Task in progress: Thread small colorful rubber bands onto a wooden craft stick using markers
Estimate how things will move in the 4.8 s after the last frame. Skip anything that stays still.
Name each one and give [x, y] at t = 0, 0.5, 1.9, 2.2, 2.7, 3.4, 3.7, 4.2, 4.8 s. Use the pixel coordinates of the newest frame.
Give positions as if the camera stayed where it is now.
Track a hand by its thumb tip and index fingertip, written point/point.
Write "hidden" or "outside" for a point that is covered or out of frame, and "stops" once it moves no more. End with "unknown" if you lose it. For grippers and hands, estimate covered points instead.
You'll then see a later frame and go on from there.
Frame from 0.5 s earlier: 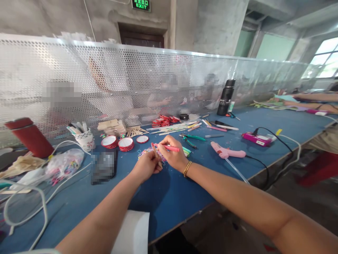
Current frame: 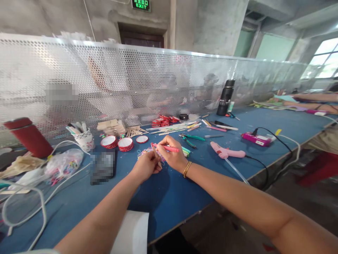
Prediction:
pink marker: [169, 148] [169, 148] [161, 138] [163, 142] [164, 144] [159, 149] stops
wooden craft stick: [155, 150] [154, 151] [148, 152] stops
left hand: [163, 158]/[161, 160] [162, 160]/[162, 160] [161, 160]/[155, 160] [159, 161]/[154, 161] [157, 157]/[152, 159] stops
right hand: [160, 145]/[161, 147] [161, 144]/[159, 144] [155, 137]/[155, 137] [155, 140]/[156, 142] [155, 141]/[156, 142] [152, 147]/[153, 150] stops

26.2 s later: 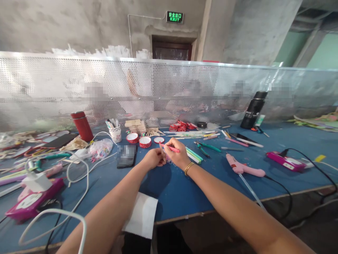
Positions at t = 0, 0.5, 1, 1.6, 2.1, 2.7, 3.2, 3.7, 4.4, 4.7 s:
pink marker: [172, 149] [174, 147] [176, 147] [177, 145] [180, 144] [178, 147] [173, 152] [172, 152] [169, 154] [169, 154]
wooden craft stick: [162, 149] [161, 148] [162, 148] [162, 149] [158, 148] [158, 152] stops
right hand: [167, 146]/[168, 148] [169, 145]/[170, 147] [170, 144]/[171, 147] [171, 142]/[169, 141] [173, 141]/[171, 140] [170, 143]/[169, 142] [166, 147]/[167, 147] [165, 149]/[166, 150] [162, 152]/[163, 153] [163, 151]/[164, 153]

